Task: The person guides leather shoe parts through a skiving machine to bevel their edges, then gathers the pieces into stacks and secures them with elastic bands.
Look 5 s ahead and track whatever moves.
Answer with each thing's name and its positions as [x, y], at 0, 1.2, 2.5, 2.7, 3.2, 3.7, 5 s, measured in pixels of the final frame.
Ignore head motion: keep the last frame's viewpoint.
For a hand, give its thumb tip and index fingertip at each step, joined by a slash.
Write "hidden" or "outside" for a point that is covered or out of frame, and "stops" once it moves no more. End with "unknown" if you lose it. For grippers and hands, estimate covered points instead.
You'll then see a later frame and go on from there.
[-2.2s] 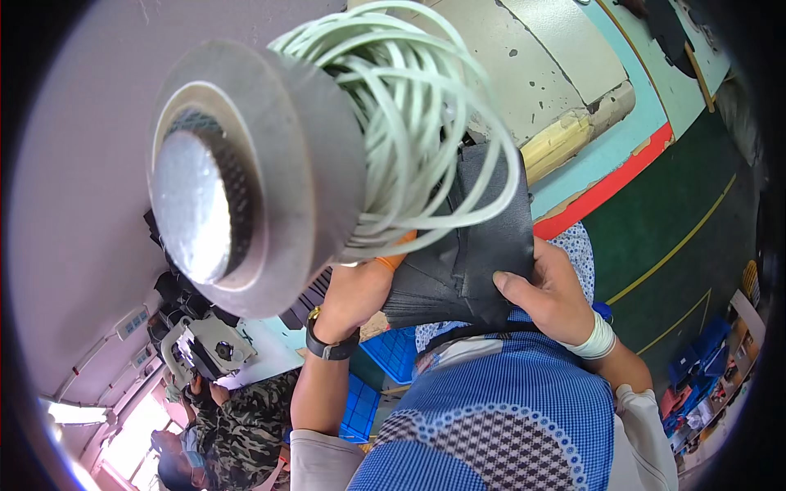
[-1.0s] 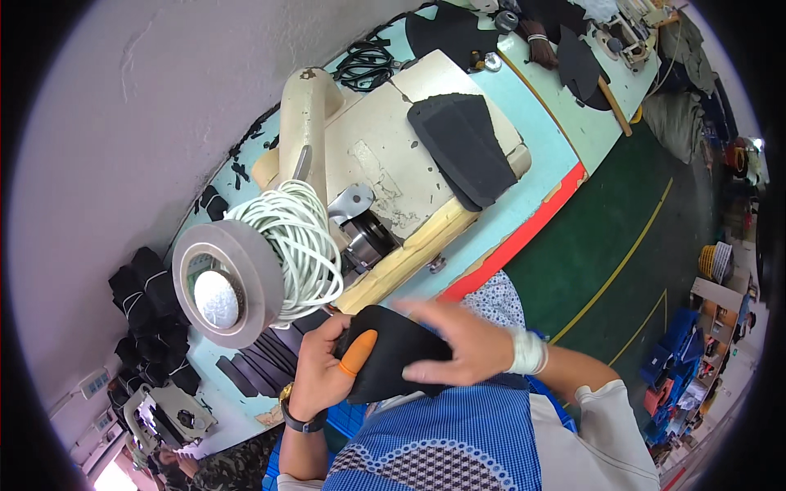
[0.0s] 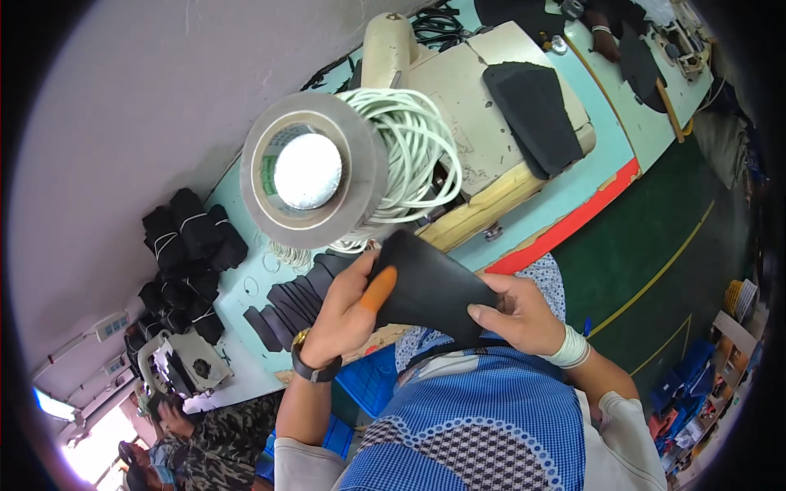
stack of black leather pieces: [430, 288] [446, 269] [450, 263] [451, 266] [450, 256] [459, 258] [467, 242]
left hand: [398, 273]/[409, 261] [396, 256]/[407, 271] [381, 265]/[389, 262] [392, 254]/[400, 255] [382, 248]/[393, 261] [398, 252]/[402, 267] [388, 267]/[398, 265]
right hand: [472, 314]/[454, 287] [478, 299]/[467, 283] [478, 292]/[465, 268] [481, 292]/[469, 267] [478, 290]/[468, 263] [481, 292]/[471, 263] [481, 286]/[475, 255]

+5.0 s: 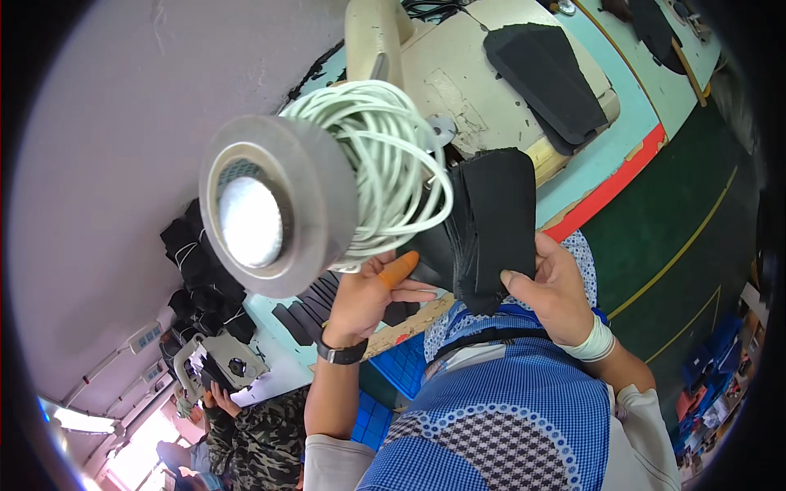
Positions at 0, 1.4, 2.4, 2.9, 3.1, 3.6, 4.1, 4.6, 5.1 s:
stack of black leather pieces: [489, 227] [472, 289] [494, 340] [491, 355] [483, 352] [411, 298] [447, 319] [439, 304] [434, 307]
left hand: [408, 259]/[419, 255] [430, 293]/[510, 240] [448, 359]/[522, 287] [496, 403]/[490, 319] [474, 373]/[478, 331] [395, 280]/[395, 277] [397, 252]/[400, 235] [385, 232]/[384, 218] [388, 260]/[392, 242]
right hand: [506, 276]/[499, 241] [560, 320]/[562, 286] [529, 347]/[534, 268] [507, 350]/[500, 310] [498, 350]/[500, 295] [499, 247]/[493, 226] [500, 160]/[492, 136] [479, 177]/[471, 152] [498, 185]/[494, 171]

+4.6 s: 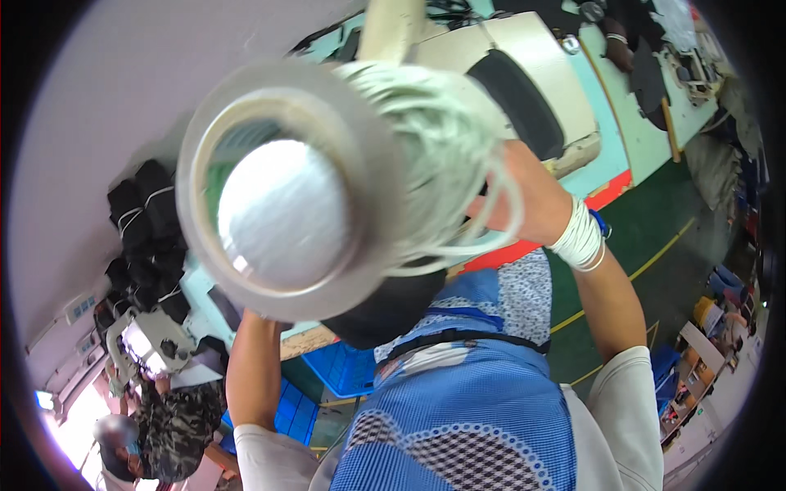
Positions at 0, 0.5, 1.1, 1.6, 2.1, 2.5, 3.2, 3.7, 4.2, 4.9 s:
stack of black leather pieces: [387, 309] [382, 311] [403, 330] [423, 347] [419, 322] [341, 295] [403, 319] hidden hidden [418, 331]
black leather shoe piece: hidden [486, 186] [555, 192] [535, 72] [524, 103] [524, 103] [524, 103] [524, 103] hidden hidden
left hand: [341, 229]/[342, 214] [341, 259]/[346, 240] [266, 228]/[294, 195] [324, 295]/[334, 287] [395, 324]/[394, 305] [318, 247]/[314, 237] [331, 236]/[344, 221] [353, 244]/[346, 237] [357, 261]/[362, 251] [383, 308]/[393, 306]
right hand: [453, 191]/[450, 165] [468, 202]/[466, 188] [526, 210]/[519, 198] [560, 129]/[560, 117] [484, 218]/[487, 211] [478, 221]/[472, 204] [469, 203]/[461, 190] [489, 202]/[480, 191] [539, 173]/[537, 153] [471, 208]/[469, 186]

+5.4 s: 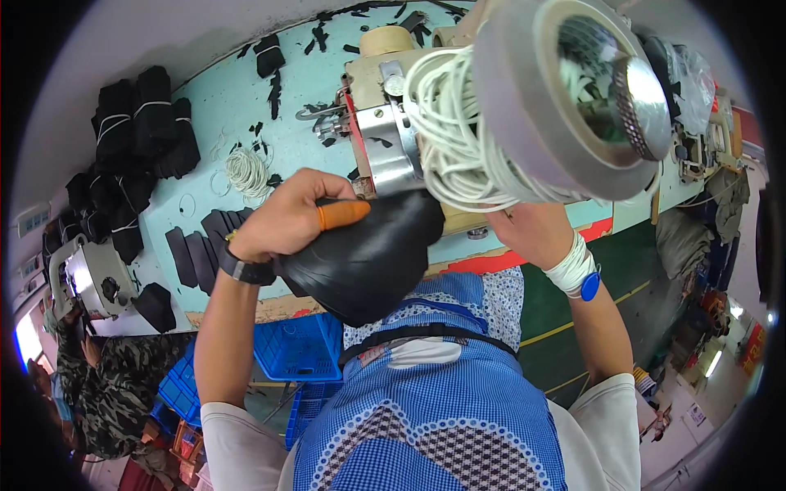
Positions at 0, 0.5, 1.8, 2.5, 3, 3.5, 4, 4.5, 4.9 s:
stack of black leather pieces: [366, 258] hidden [377, 309] [376, 324] [360, 278] [367, 248] [353, 238] [365, 250] [374, 260]
black leather shoe piece: hidden hidden hidden hidden hidden [513, 213] [498, 238] [530, 203] [530, 224]
left hand: [365, 208]/[357, 221] [339, 205]/[349, 196] [326, 205]/[340, 196] [356, 270]/[350, 273] [330, 234]/[321, 237] [356, 201]/[356, 191] [347, 208]/[349, 200] [354, 217]/[355, 211] [362, 219]/[362, 213]
right hand: [485, 199]/[484, 176] [592, 162]/[594, 153] [501, 201]/[501, 191] [591, 155]/[603, 140] [573, 140]/[599, 132] [530, 220]/[524, 214] [514, 232]/[509, 219] [514, 208]/[509, 196] [547, 224]/[541, 210]

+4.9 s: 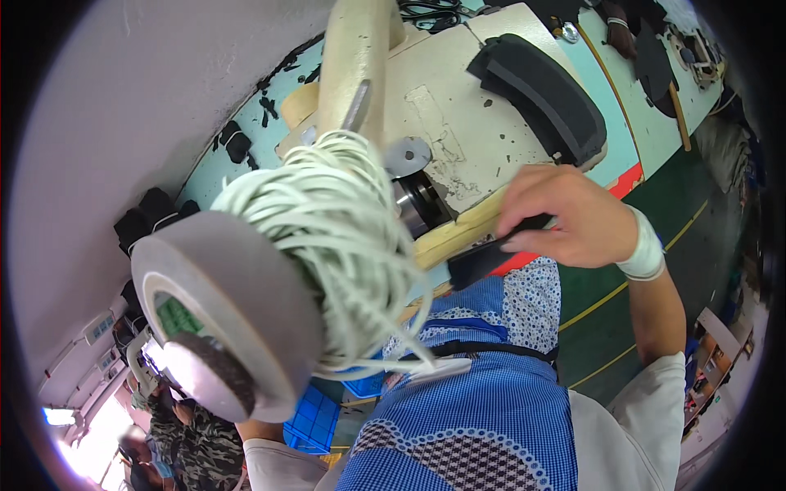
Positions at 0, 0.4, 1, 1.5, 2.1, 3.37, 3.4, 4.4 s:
stack of black leather pieces: [374, 307] [385, 315] [376, 268] [557, 94] [530, 82] [666, 210] [665, 208] [566, 75]
black leather shoe piece: [491, 254] [563, 116] [569, 88] hidden hidden hidden hidden hidden
left hand: [345, 279]/[348, 270] [352, 298]/[358, 295] [317, 256]/[324, 267] [467, 314]/[471, 315] [532, 127]/[494, 108] [647, 245]/[603, 187] [648, 255]/[602, 193] [515, 294]/[498, 276]
right hand: [516, 245]/[506, 230] [578, 147]/[576, 108] [447, 218]/[440, 200] [593, 146]/[595, 138] [518, 103]/[538, 34] [639, 218]/[612, 193] [636, 221]/[611, 194] [574, 169]/[556, 138]

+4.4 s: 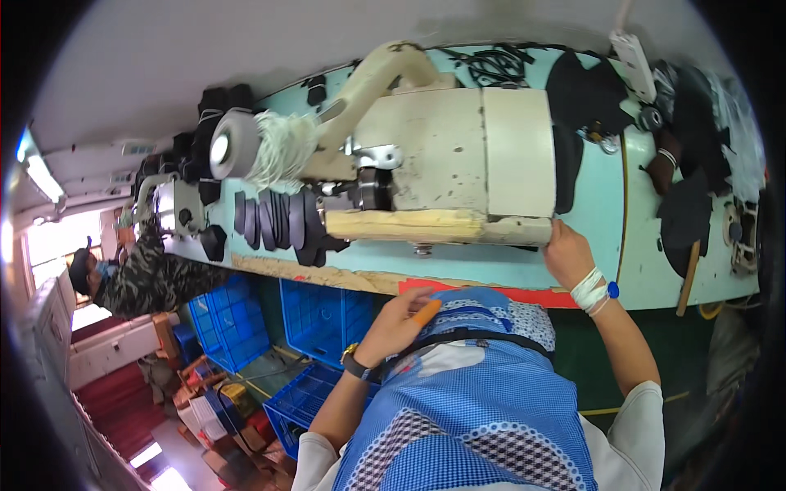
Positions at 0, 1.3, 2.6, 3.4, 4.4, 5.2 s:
left hand: [435, 306]/[434, 288] [452, 307]/[447, 300] [371, 295]/[372, 285] [351, 298]/[353, 289] [372, 299]/[373, 290] [354, 290]/[357, 282]
right hand: [550, 247]/[547, 214] [553, 252]/[538, 225] [544, 250]/[553, 241] [553, 240]/[554, 209] [551, 246]/[548, 228] [429, 247]/[438, 243]

